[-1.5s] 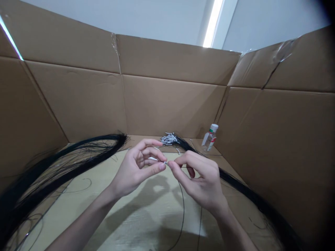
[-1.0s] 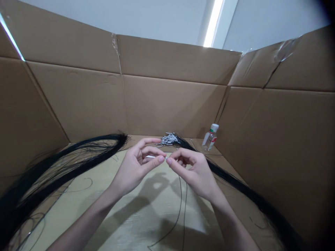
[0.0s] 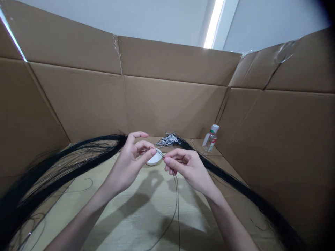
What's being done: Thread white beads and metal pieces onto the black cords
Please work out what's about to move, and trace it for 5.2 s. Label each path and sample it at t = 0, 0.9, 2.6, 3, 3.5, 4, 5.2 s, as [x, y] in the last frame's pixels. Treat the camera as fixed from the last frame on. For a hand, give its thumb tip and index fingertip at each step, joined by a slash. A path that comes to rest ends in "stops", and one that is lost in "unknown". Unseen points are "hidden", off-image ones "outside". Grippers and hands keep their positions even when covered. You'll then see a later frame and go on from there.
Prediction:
thin black cord: [177, 188] [177, 188] [197, 190] [193, 197] [193, 205] stops
small white bead: hidden hidden hidden [160, 160] [163, 160] [165, 159] [167, 158]
left hand: [156, 148]/[148, 138] [162, 154]/[159, 152] [158, 147]/[156, 148] [163, 151]/[163, 149] [168, 161]/[168, 159] [168, 161]/[165, 158] [167, 162]/[165, 159]
right hand: [162, 159]/[161, 163] [161, 160]/[160, 164] [179, 150]/[176, 154] [180, 158]/[177, 160] [181, 166]/[179, 167] stops

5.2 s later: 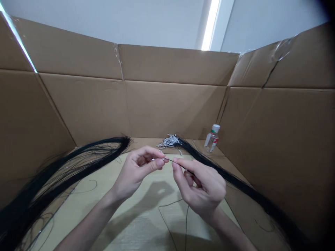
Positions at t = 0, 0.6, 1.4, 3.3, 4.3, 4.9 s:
thin black cord: [187, 204] [187, 203] [186, 196] [179, 203] [178, 205] [185, 209]
small white bead: [164, 158] hidden hidden [156, 165] [155, 166] [162, 168]
left hand: [164, 162]/[162, 158] [166, 161]/[166, 159] [165, 159]/[166, 157] [156, 165]/[155, 163] [154, 168]/[148, 158] [160, 170]/[156, 158]
right hand: [176, 163]/[174, 165] [174, 163]/[170, 165] [174, 158]/[168, 155] [195, 220]/[189, 211] [166, 172]/[170, 184] [174, 178]/[178, 184]

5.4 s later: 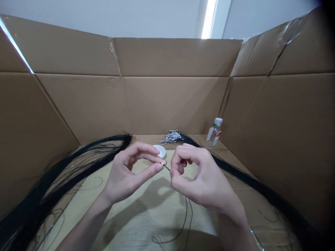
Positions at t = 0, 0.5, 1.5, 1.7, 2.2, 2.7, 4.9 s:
thin black cord: [188, 202] [184, 199] [179, 190] [179, 188] [171, 184] [168, 182] [177, 176]
small white bead: [162, 165] [160, 164] [156, 162] [156, 162] hidden hidden hidden
left hand: [161, 166]/[158, 155] [159, 166]/[158, 155] [157, 161]/[157, 146] [158, 161]/[157, 146] [150, 153]/[146, 139] [150, 153]/[147, 139] [158, 134]/[158, 140]
right hand: [175, 174]/[178, 178] [168, 170]/[173, 175] [155, 165]/[154, 164] [156, 162]/[156, 167] [169, 141]/[164, 143] [145, 153]/[146, 158] [162, 137]/[165, 144]

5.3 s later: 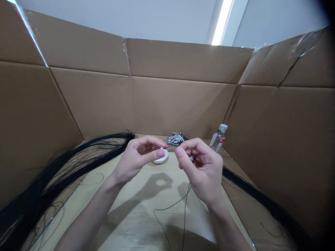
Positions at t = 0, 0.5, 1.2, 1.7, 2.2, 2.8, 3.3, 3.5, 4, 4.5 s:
thin black cord: [188, 190] [187, 197] [185, 197] [184, 197] [183, 196] [184, 196] [183, 195] [181, 193] [181, 190] [181, 189]
small white bead: hidden [165, 158] [165, 154] [165, 154] [164, 154] [165, 152] [165, 150] stops
left hand: [166, 153]/[165, 149] [167, 160]/[164, 156] [166, 157]/[164, 153] [166, 155]/[164, 152] [167, 156]/[164, 153] [166, 154]/[164, 151] [165, 151]/[167, 150] [166, 149]/[168, 148] [166, 150]/[164, 148] [165, 151]/[164, 148]
right hand: [176, 148]/[177, 156] [170, 155]/[171, 161] [169, 154]/[170, 160] [169, 154]/[170, 160] [169, 154]/[169, 159] [168, 154]/[169, 159] [167, 151]/[167, 155] [168, 149]/[166, 154] stops

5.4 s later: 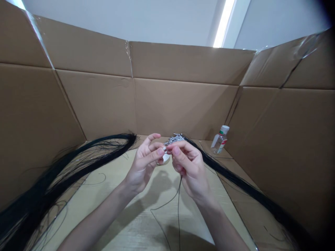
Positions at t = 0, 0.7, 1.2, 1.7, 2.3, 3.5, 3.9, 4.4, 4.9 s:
thin black cord: [180, 184] [181, 183] [177, 181] [183, 183] [185, 189] [188, 193] [187, 192] [182, 184] [171, 181]
small white bead: [165, 148] [163, 146] [161, 144] [164, 147] [166, 149] [166, 151] [168, 151] [167, 151] [157, 145]
left hand: [166, 150]/[159, 136] [165, 149]/[159, 136] [163, 144]/[154, 136] [165, 147]/[157, 137] [167, 151]/[159, 140] [167, 152]/[160, 141] [168, 152]/[163, 144] [167, 151]/[159, 142] [158, 142]/[145, 138]
right hand: [172, 147]/[169, 150] [173, 146]/[165, 147] [163, 154]/[165, 150] [173, 149]/[173, 155] [175, 152]/[176, 158] [175, 157]/[177, 162] [174, 156]/[176, 162] [169, 152]/[171, 157] [165, 159]/[161, 153]

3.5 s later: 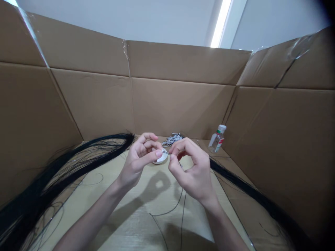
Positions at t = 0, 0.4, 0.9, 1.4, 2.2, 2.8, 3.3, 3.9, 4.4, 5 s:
thin black cord: [184, 191] [183, 191] [178, 183] [168, 180] [167, 179] [184, 177] [193, 176] [186, 184] [181, 185] [182, 185]
small white bead: [163, 150] [165, 150] [164, 150] [154, 144] hidden hidden hidden hidden hidden hidden
left hand: [163, 151]/[157, 140] [165, 151]/[160, 143] [163, 150]/[156, 141] [154, 142]/[142, 138] [155, 142]/[141, 137] [165, 143]/[162, 144] [170, 146]/[167, 148] [163, 155]/[160, 151] stops
right hand: [172, 156]/[173, 161] [171, 155]/[172, 161] [166, 152]/[168, 157] [161, 158]/[157, 152] [160, 148]/[159, 148] [177, 134]/[177, 139] [190, 130]/[188, 136] [173, 152]/[177, 158] [170, 153]/[173, 158] [169, 152]/[173, 158]

